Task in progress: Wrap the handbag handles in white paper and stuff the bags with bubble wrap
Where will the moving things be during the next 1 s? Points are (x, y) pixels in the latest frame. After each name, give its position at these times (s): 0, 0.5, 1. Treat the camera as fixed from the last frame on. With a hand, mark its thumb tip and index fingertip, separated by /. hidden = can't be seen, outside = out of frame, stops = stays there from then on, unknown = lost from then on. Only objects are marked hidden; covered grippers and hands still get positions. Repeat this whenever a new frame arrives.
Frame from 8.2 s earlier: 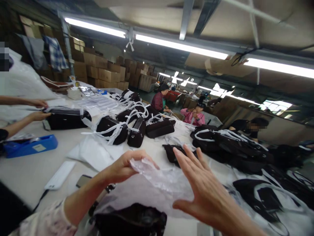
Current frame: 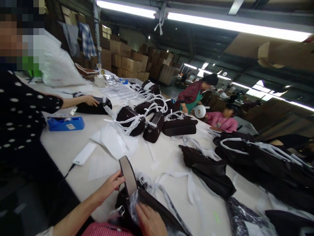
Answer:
black handbag with paper-wrapped handles: (147, 213) (143, 208) (137, 209)
left hand: (126, 179)/(128, 178) (144, 221)/(148, 215) (131, 188)/(130, 192)

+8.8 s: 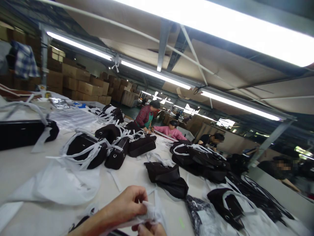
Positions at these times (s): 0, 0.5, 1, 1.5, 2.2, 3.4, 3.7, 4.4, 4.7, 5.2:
black handbag with paper-wrapped handles: (91, 226) (91, 226) (91, 226) (91, 226) (91, 226) (102, 235) (100, 235) outside outside outside
white paper strip: (151, 213) (150, 212) (146, 208) (148, 209) (144, 208) (141, 211) (141, 211) (136, 218) (138, 212) (138, 215)
left hand: (147, 211)/(147, 206) (148, 203)/(145, 209) (145, 197)/(144, 204) (144, 204)/(146, 213) (140, 211)/(141, 220) (142, 204)/(142, 211) (140, 205)/(142, 212) (139, 207)/(134, 214) (137, 201)/(139, 194) (133, 205)/(136, 206)

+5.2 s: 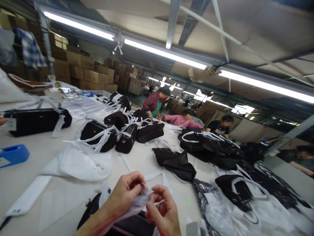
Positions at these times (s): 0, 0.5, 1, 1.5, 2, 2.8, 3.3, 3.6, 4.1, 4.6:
black handbag with paper-wrapped handles: (123, 223) (121, 225) (123, 224) (123, 222) (128, 219) (127, 221) (126, 222) (125, 222) (129, 219) (127, 217)
white paper strip: (147, 197) (148, 198) (146, 193) (146, 192) (149, 190) (146, 191) (147, 194) (145, 196) (148, 189) (149, 189)
left hand: (141, 188)/(144, 189) (139, 191)/(143, 191) (141, 185)/(143, 184) (147, 181)/(148, 187) (142, 189)/(145, 196) (141, 189)/(142, 197) (144, 197)/(147, 196) (143, 192)/(141, 200) (146, 178)/(147, 187) (146, 187)/(150, 194)
right hand: (148, 200)/(151, 193) (144, 198)/(145, 199) (152, 197)/(148, 198) (147, 186)/(143, 200) (147, 187)/(144, 201) (145, 190)/(142, 204) (144, 193)/(142, 206) (143, 194)/(142, 209) (148, 182)/(147, 188) (150, 180)/(151, 188)

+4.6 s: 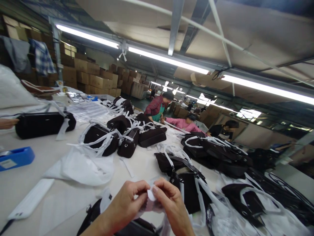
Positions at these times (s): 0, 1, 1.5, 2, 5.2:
black handbag with paper-wrapped handles: (128, 226) (111, 218) (122, 191) (130, 171) (82, 141)
white paper strip: (151, 196) (150, 192) (152, 174) (153, 159) (95, 154)
black handbag with paper-wrapped handles: (190, 190) (190, 190) (190, 190) (190, 190) (137, 197)
left hand: (148, 194)/(151, 202) (145, 199)/(147, 205) (104, 182)/(106, 176) (96, 128)/(100, 128) (131, 168)/(123, 179)

